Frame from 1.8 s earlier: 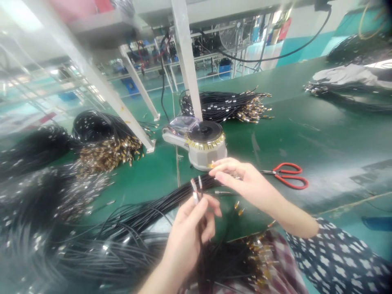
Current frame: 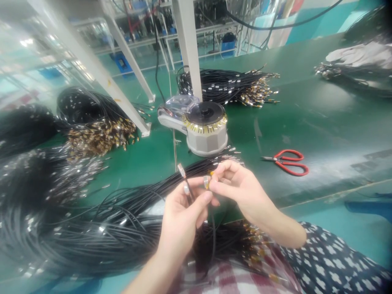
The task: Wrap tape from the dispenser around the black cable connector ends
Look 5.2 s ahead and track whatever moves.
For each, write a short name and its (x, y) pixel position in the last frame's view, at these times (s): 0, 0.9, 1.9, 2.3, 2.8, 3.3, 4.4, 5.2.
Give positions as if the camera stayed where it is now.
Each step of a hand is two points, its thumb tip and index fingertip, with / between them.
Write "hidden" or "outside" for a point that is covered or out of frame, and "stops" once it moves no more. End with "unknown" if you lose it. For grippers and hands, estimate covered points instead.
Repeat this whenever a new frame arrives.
small bunch of black cables with silver connectors: (193, 198) (199, 197) (194, 195) (196, 196) (199, 193) (202, 191) (192, 195) (192, 203)
left hand: (212, 190)/(208, 183) (211, 190)/(207, 186) (211, 192)/(204, 194) (212, 193)/(208, 199) (208, 187)/(212, 190) (214, 189)/(220, 197) (208, 190)/(204, 195) (210, 199)/(205, 186)
right hand: (211, 185)/(219, 178) (210, 186)/(221, 183) (208, 185)/(223, 177) (208, 191)/(215, 173) (215, 172)/(218, 162) (201, 176)/(204, 177) (215, 184)/(218, 169) (211, 189)/(213, 175)

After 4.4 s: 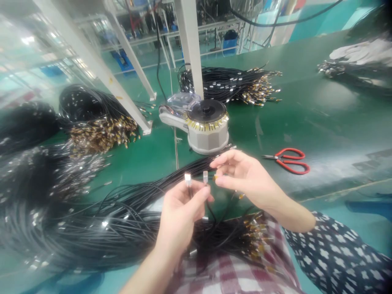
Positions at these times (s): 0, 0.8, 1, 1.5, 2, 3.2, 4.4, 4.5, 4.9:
small bunch of black cables with silver connectors: (193, 192) (194, 200) (194, 199) (195, 190) (195, 189) (203, 188) (204, 186) stops
left hand: (209, 187)/(205, 192) (211, 196)/(206, 183) (209, 190)/(206, 185) (210, 188)/(201, 189) (206, 186)/(202, 191) (208, 183)/(210, 187) (214, 184)/(214, 194) (213, 183)/(214, 194) (210, 181)/(210, 185)
right hand: (216, 181)/(219, 166) (212, 185)/(214, 172) (211, 185)/(215, 173) (212, 183)/(218, 171) (207, 181)/(218, 170) (237, 148)/(234, 146) (202, 178)/(205, 184) (207, 165)/(209, 170) (225, 110)/(225, 119)

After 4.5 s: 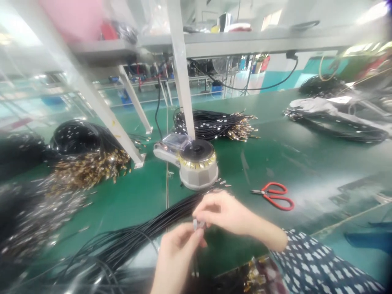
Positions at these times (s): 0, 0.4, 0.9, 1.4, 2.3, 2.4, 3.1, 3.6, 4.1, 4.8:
small bunch of black cables with silver connectors: (197, 229) (195, 227) (193, 228) (192, 232) (192, 235) (192, 236) (190, 235) (188, 235) (189, 238) (191, 236)
small piece of yellow tape: hidden hidden (214, 156) (207, 206) (196, 222) (195, 221) (195, 227) (195, 228) (193, 230) hidden
left hand: (204, 227)/(206, 240) (202, 225)/(202, 229) (201, 224)/(202, 231) (197, 228)/(197, 229) (201, 237)/(197, 226) (201, 237)/(198, 226) (198, 236)/(189, 235) (193, 234)/(190, 238) (197, 237)/(190, 244) (199, 237)/(192, 243)
right hand: (199, 207)/(201, 212) (215, 151)/(215, 157) (215, 153)/(217, 156) (208, 207)/(212, 210) (198, 230)/(203, 234) (198, 228)/(203, 234) (199, 228)/(201, 239) (200, 228)/(203, 242) (196, 229)/(199, 245) (196, 233)/(201, 242)

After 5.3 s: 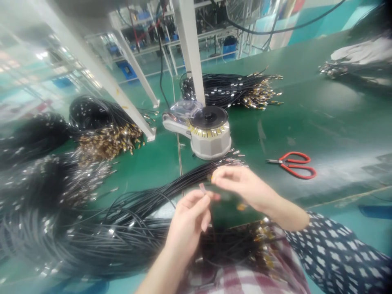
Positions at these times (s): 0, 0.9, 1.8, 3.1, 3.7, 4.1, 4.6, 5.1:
bundle of black cables with silver connectors: (183, 180) (183, 180) (183, 180) (183, 180) (183, 180) (197, 178) (199, 175) (190, 171)
left hand: (211, 195)/(209, 200) (210, 197)/(213, 185) (207, 192)/(206, 188) (213, 200)/(212, 209) (228, 212)/(231, 198) (192, 186)/(194, 176) (191, 182)/(192, 182) (193, 177)/(189, 172)
right hand: (217, 181)/(219, 184) (214, 190)/(217, 184) (212, 190)/(216, 183) (208, 196)/(218, 180) (255, 154)/(258, 152) (239, 235)/(229, 230) (241, 239)/(233, 236) (242, 238)/(233, 236)

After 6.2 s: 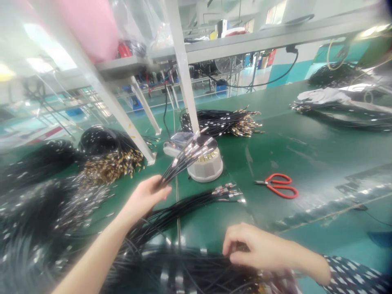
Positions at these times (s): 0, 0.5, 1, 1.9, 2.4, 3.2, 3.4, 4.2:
bundle of black cables with silver connectors: (165, 179) (89, 174) (164, 204) (146, 199) (121, 245) (156, 220) (174, 221) (167, 230)
left hand: (172, 188)/(167, 191) (130, 185)/(113, 208) (176, 212)/(174, 199) (147, 196)/(148, 192) (164, 211)/(165, 214) (171, 205)/(168, 183) (158, 206)/(160, 188) (175, 183)/(182, 186)
right hand: (235, 261)/(227, 260) (235, 282)/(224, 279) (145, 224)/(141, 208) (132, 216)/(135, 212) unknown

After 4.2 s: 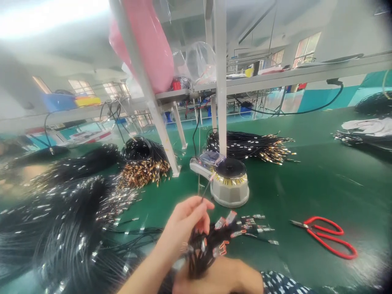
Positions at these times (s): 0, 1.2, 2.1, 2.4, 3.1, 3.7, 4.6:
bundle of black cables with silver connectors: (202, 253) (215, 242) (224, 243) (227, 245) (224, 251) (208, 232) (220, 230)
left hand: (208, 203)/(213, 207) (226, 235)/(230, 245) (235, 238)/(236, 255) (237, 239)/(240, 254) (236, 242)/(237, 253) (222, 226)/(219, 232) (243, 233)/(240, 238)
right hand: (176, 292)/outside (230, 242)/(228, 237) (261, 208)/(256, 208) (244, 219)/(237, 217) (245, 224)/(239, 230) (238, 229)/(247, 238) (330, 239)/(331, 239)

